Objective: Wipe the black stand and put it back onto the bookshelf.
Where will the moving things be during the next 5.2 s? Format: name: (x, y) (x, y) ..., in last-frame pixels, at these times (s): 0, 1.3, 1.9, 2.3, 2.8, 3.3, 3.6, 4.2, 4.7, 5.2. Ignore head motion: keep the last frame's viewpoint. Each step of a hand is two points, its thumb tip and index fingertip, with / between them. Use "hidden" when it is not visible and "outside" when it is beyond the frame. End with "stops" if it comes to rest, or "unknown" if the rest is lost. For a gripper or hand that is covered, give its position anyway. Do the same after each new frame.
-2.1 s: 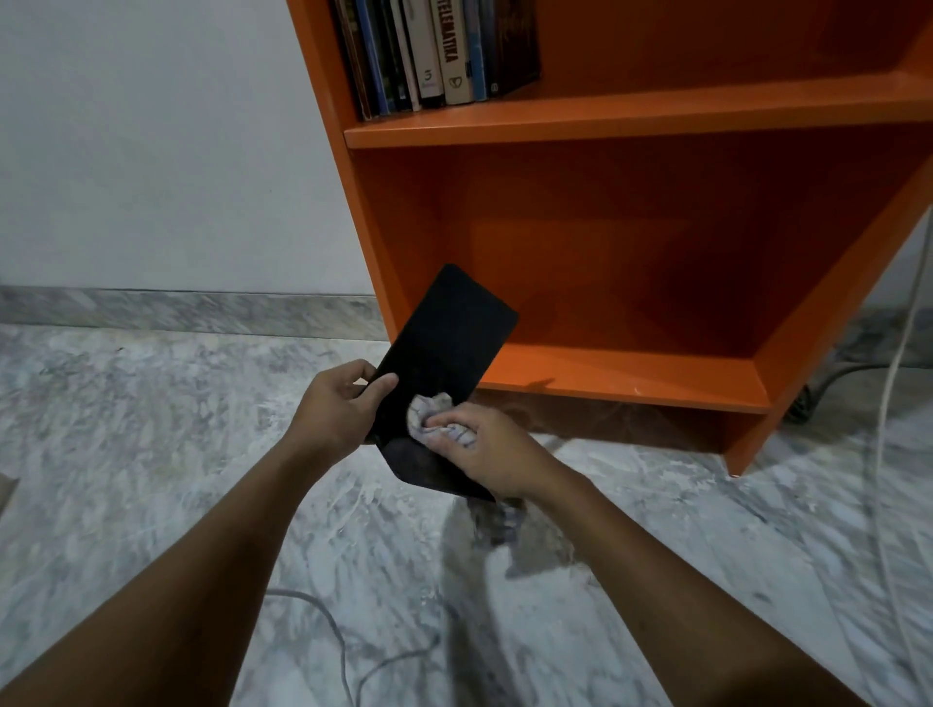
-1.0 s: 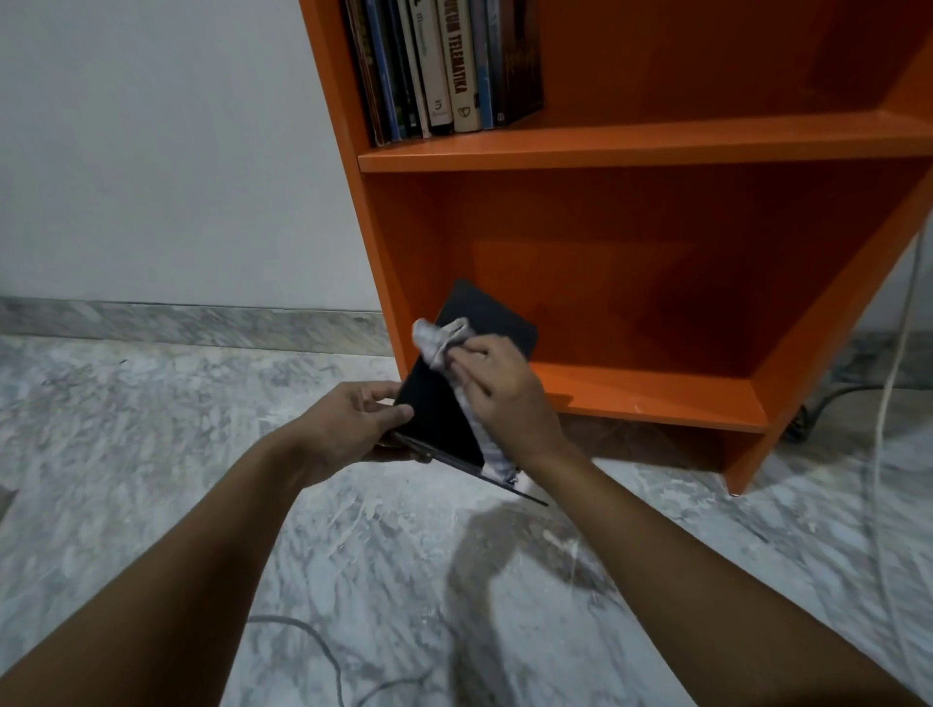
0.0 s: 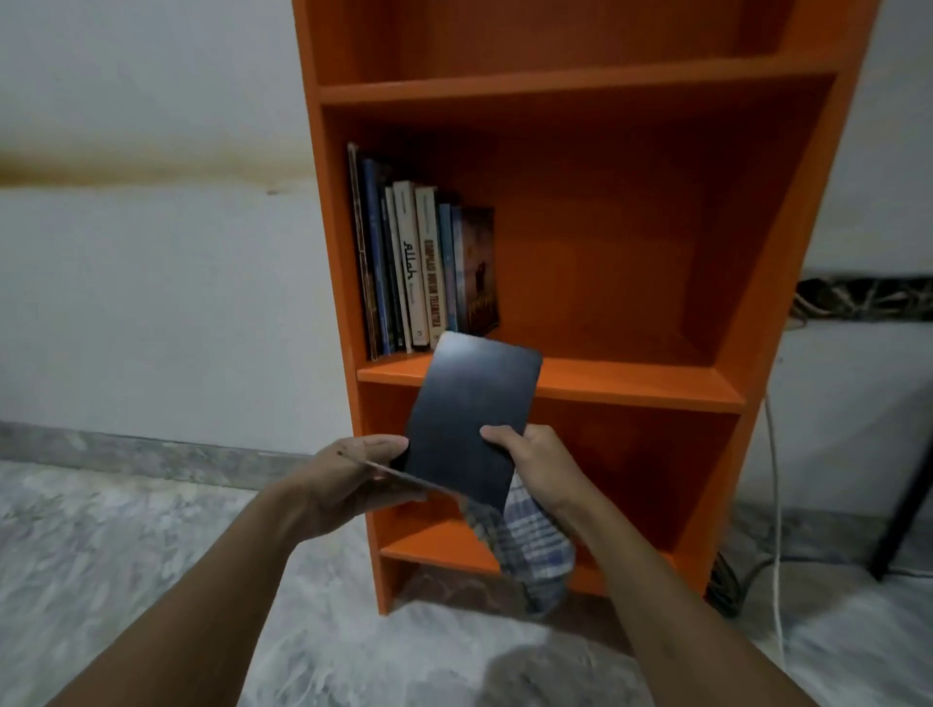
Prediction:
black L-shaped metal bookend: (466, 420) (581, 290) (593, 294) (584, 298) (561, 278) (544, 291) (568, 259) (563, 233) (567, 295) (545, 313)
white and blue checked cloth: (528, 542) (625, 417) (539, 385) (542, 400) (509, 442) (633, 290) (561, 357) (559, 442) (578, 424) (579, 391)
left hand: (409, 442)/(420, 452) (500, 341)/(497, 335) (498, 346)/(494, 338) (493, 340)/(491, 335) (483, 323)/(473, 325) (477, 315)/(473, 306) (483, 282)/(482, 282) (467, 272)/(465, 262) (470, 318)/(477, 316) (455, 298)/(398, 274)
right hand: (479, 425)/(472, 446) (594, 313)/(613, 336) (530, 333)/(533, 305) (536, 346)/(528, 320) (509, 380)/(484, 360) (601, 330)/(586, 308) (580, 314)/(563, 291) (561, 368)/(542, 375) (565, 323)/(579, 356) (569, 296)/(571, 317)

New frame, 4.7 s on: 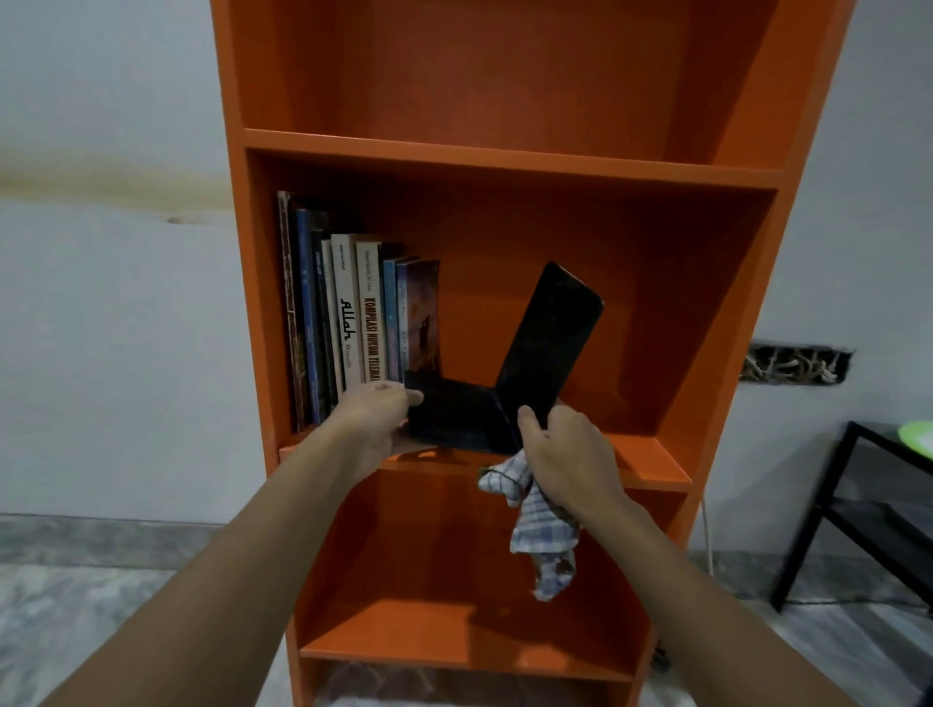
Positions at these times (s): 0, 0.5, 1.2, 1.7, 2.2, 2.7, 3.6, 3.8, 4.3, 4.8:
black L-shaped metal bookend: (525, 376) (497, 387) (491, 360) (481, 359) (457, 370) (433, 372) (413, 351) (412, 353) (414, 349) (417, 347)
white and blue checked cloth: (539, 522) (534, 475) (520, 466) (511, 472) (505, 465) (500, 463) (451, 460) (456, 460) (448, 454) (462, 453)
left hand: (419, 397)/(426, 392) (399, 365)/(332, 335) (425, 346)/(329, 331) (426, 334)/(322, 322) (430, 328)/(327, 320) (426, 341)/(343, 333) (425, 346)/(377, 272) (400, 338)/(349, 278) (370, 348)/(302, 292) (382, 354)/(319, 289)
right hand: (523, 406)/(538, 445) (522, 369)/(525, 393) (507, 378)/(497, 380) (480, 382)/(485, 386) (449, 379)/(456, 398) (431, 412)/(432, 378) (413, 400)/(410, 401) (406, 406)/(407, 368) (403, 394)/(417, 361) (410, 385)/(423, 358)

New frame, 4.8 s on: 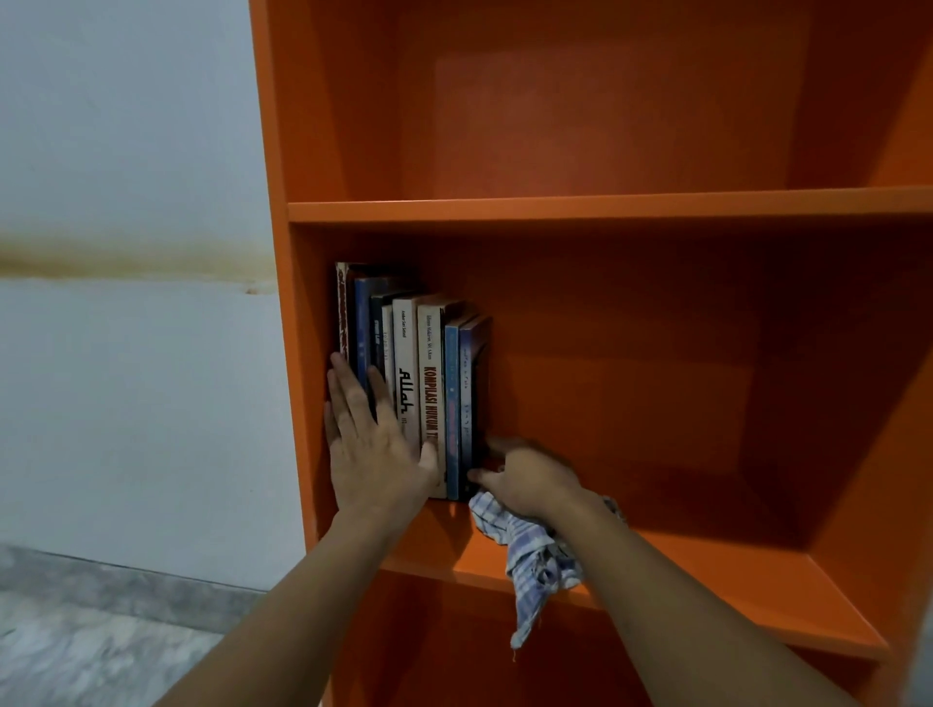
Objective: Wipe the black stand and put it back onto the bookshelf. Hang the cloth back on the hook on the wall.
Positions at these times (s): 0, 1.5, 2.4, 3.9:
white and blue checked cloth: (534, 555) outside outside outside
left hand: (437, 432)/(368, 361) outside outside outside
right hand: (470, 467)/(487, 432) outside outside outside

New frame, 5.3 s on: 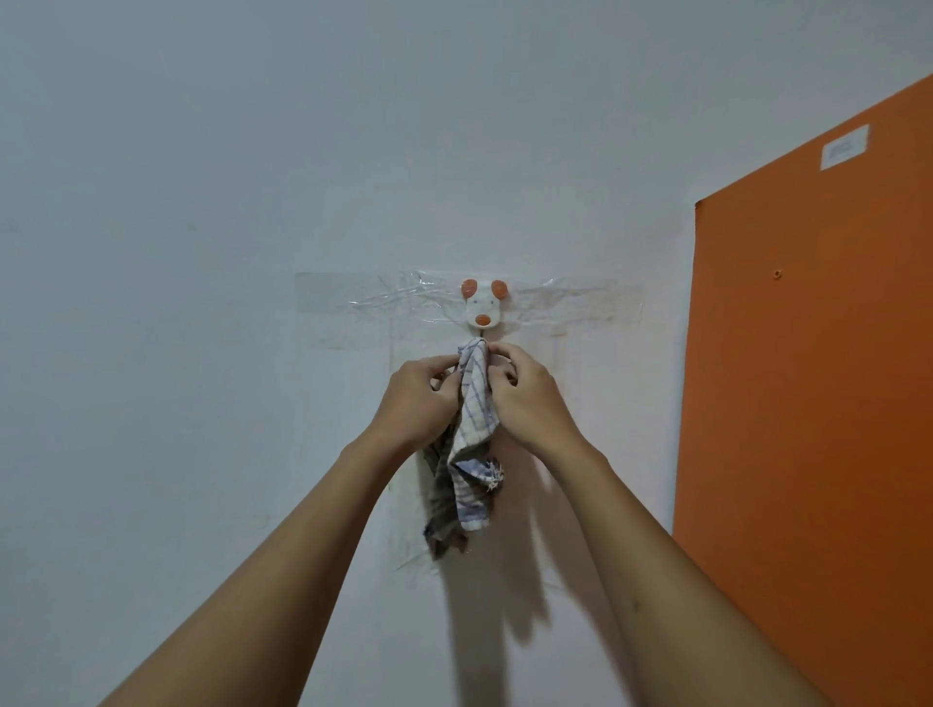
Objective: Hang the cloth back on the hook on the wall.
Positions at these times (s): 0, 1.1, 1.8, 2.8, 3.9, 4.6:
white and blue checked cloth: (466, 449) (472, 588) hidden outside outside outside
left hand: (459, 367)/(475, 353) (464, 348)/(454, 321) (431, 513)/(449, 517) outside outside outside
right hand: (495, 365)/(479, 348) (496, 348)/(501, 329) (485, 499)/(477, 498) outside outside outside

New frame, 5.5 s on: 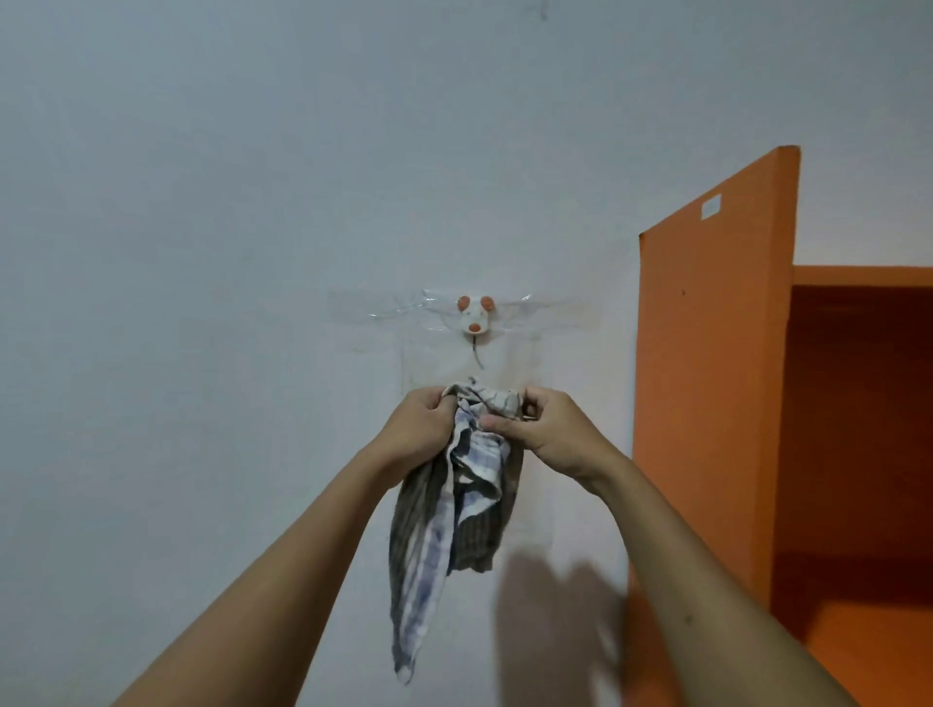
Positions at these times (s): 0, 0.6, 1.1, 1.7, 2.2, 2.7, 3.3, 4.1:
white and blue checked cloth: (452, 496) (458, 408) (468, 426) (474, 434) (476, 439) (473, 442) stops
left hand: (452, 394)/(467, 422) (440, 329)/(448, 323) (460, 357)/(471, 351) (453, 355)/(463, 346) (463, 354)/(472, 352) (462, 361)/(464, 347) (472, 341)/(475, 347) (471, 348)/(471, 360)
right hand: (479, 422)/(494, 418) (489, 338)/(508, 348) (490, 360)/(480, 342) (473, 352)/(468, 340) (478, 349)/(473, 347) (481, 368)/(481, 360) (482, 358)/(474, 345) (479, 363)/(474, 359)

